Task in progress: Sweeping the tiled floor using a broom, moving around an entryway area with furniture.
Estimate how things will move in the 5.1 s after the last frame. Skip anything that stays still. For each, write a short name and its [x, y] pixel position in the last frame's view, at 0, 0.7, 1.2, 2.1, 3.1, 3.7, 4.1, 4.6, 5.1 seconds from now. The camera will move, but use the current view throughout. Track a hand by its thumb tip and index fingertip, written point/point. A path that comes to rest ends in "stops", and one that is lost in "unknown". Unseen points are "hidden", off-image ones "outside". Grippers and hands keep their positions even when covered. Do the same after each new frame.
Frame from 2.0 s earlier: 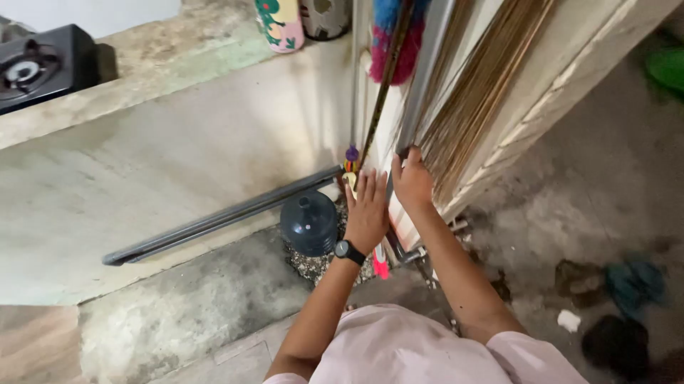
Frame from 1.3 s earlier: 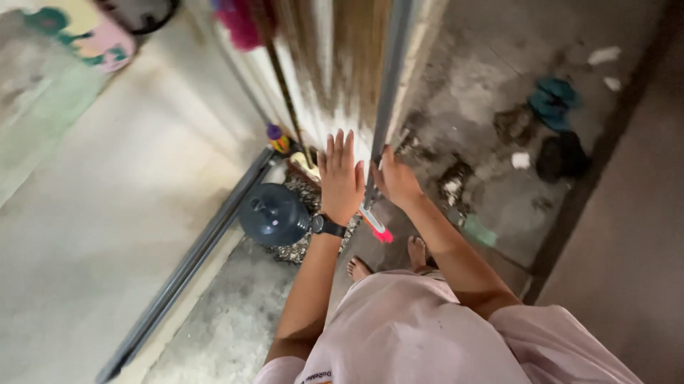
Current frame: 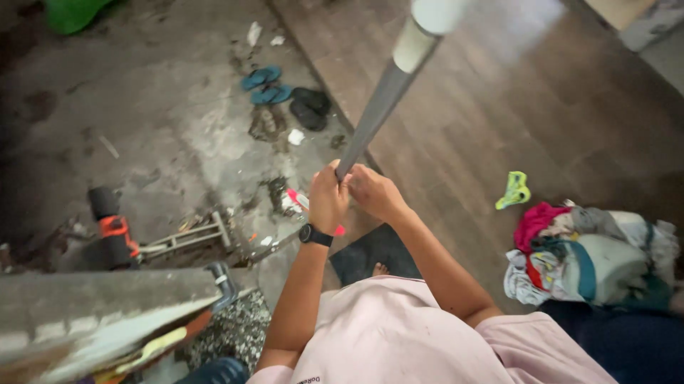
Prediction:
broom with gray handle and pink bristles: [339, 176] [472, 120] [558, 32] outside outside outside outside outside outside
left hand: [348, 175]/[343, 164] [464, 135]/[471, 119] [543, 54]/[559, 29] outside outside outside outside outside outside
right hand: [348, 186]/[350, 167] [502, 107]/[504, 116] [599, 12]/[598, 25] outside outside outside outside outside outside

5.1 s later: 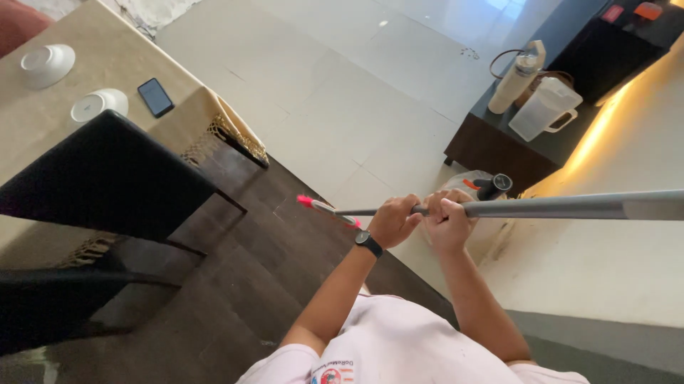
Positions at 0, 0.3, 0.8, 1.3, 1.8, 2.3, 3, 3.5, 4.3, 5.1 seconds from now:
broom with gray handle and pink bristles: [417, 210] [414, 165] [405, 77] [424, 20] outside outside outside outside outside outside
left hand: [423, 214]/[415, 207] [421, 171]/[413, 164] [410, 82]/[405, 84] [427, 26]/[422, 30] outside outside outside outside outside outside
right hand: [446, 204]/[452, 215] [444, 156]/[450, 168] [428, 63]/[433, 75] [445, 5]/[446, 16] outside outside outside outside outside outside

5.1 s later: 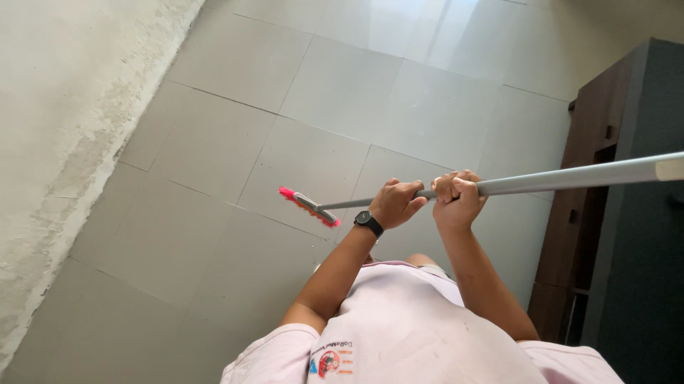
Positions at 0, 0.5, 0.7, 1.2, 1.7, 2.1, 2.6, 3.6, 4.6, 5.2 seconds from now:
broom with gray handle and pink bristles: [425, 194] [424, 113] [430, 70] [451, 15] outside outside outside outside outside outside
left hand: [428, 199]/[417, 195] [427, 119]/[415, 122] [431, 77]/[419, 84] [452, 23]/[438, 34] outside outside outside outside outside outside
right hand: [459, 183]/[462, 196] [452, 88]/[459, 106] [454, 42]/[462, 57] outside outside outside outside outside outside outside

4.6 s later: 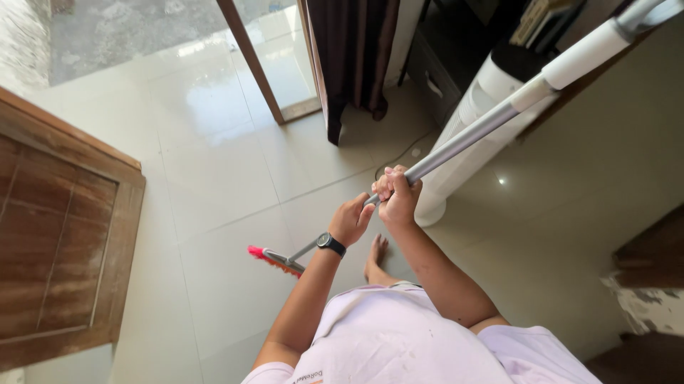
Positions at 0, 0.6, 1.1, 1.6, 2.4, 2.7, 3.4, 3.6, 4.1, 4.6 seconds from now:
broom with gray handle and pink bristles: [372, 201] [378, 83] [388, 42] [413, 15] outside outside outside outside outside [449, 28]
black power cord with plug: [408, 149] [408, 149] [408, 149] [465, 61] [535, 41] [539, 30] [535, 17] [530, 19] [505, 46] [471, 103]
left hand: [374, 204]/[365, 207] [379, 94]/[370, 102] [388, 42]/[385, 43] [410, 14]/[410, 15] outside outside outside outside outside/[458, 2] [447, 28]/[446, 32]
right hand: [390, 171]/[398, 188] [405, 40]/[397, 49] outside outside outside outside outside outside outside [543, 47]/[579, 52]

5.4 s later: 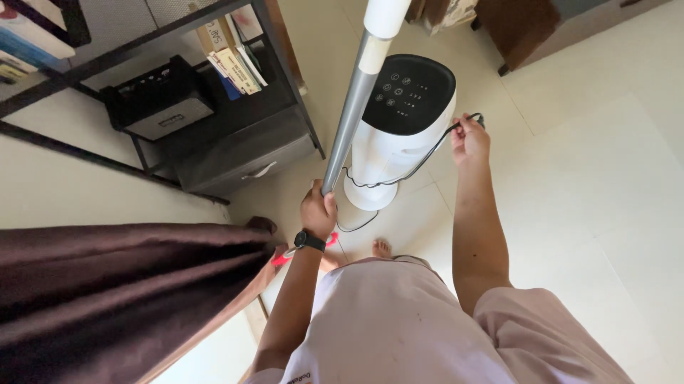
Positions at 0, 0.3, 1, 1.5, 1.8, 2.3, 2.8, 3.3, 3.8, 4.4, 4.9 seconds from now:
broom with gray handle and pink bristles: [327, 189] [333, 200] [334, 307] outside outside outside outside outside outside outside outside
black power cord with plug: [404, 177] [379, 183] [379, 183] [379, 183] [379, 183] [379, 183] hidden hidden hidden hidden hidden
left hand: [331, 191]/[327, 185] [337, 204]/[328, 194] [341, 295]/[330, 288] outside outside outside outside outside outside outside outside
right hand: [464, 116]/[465, 114] [469, 127]/[477, 125] [313, 301]/[324, 301] outside outside outside outside outside outside outside outside

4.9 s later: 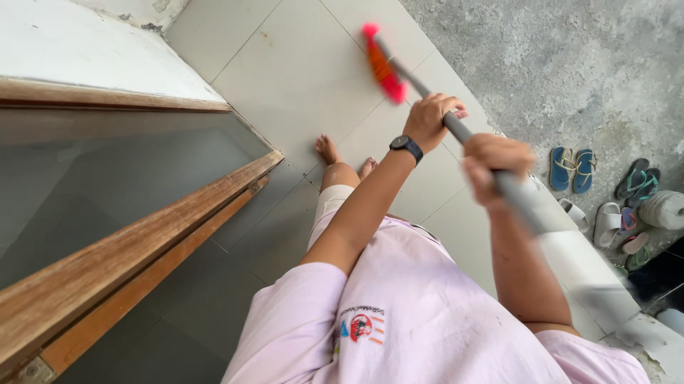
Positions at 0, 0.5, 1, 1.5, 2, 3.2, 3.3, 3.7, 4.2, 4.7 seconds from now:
broom with gray handle and pink bristles: [453, 125] [469, 53] [377, 16] outside outside outside outside outside outside outside
left hand: [463, 112]/[459, 112] [474, 66]/[470, 59] [389, 25]/[389, 35] outside outside outside outside outside outside outside
right hand: [465, 158]/[481, 171] [644, 54]/[623, 89] outside/[436, 6] outside outside outside outside outside outside outside

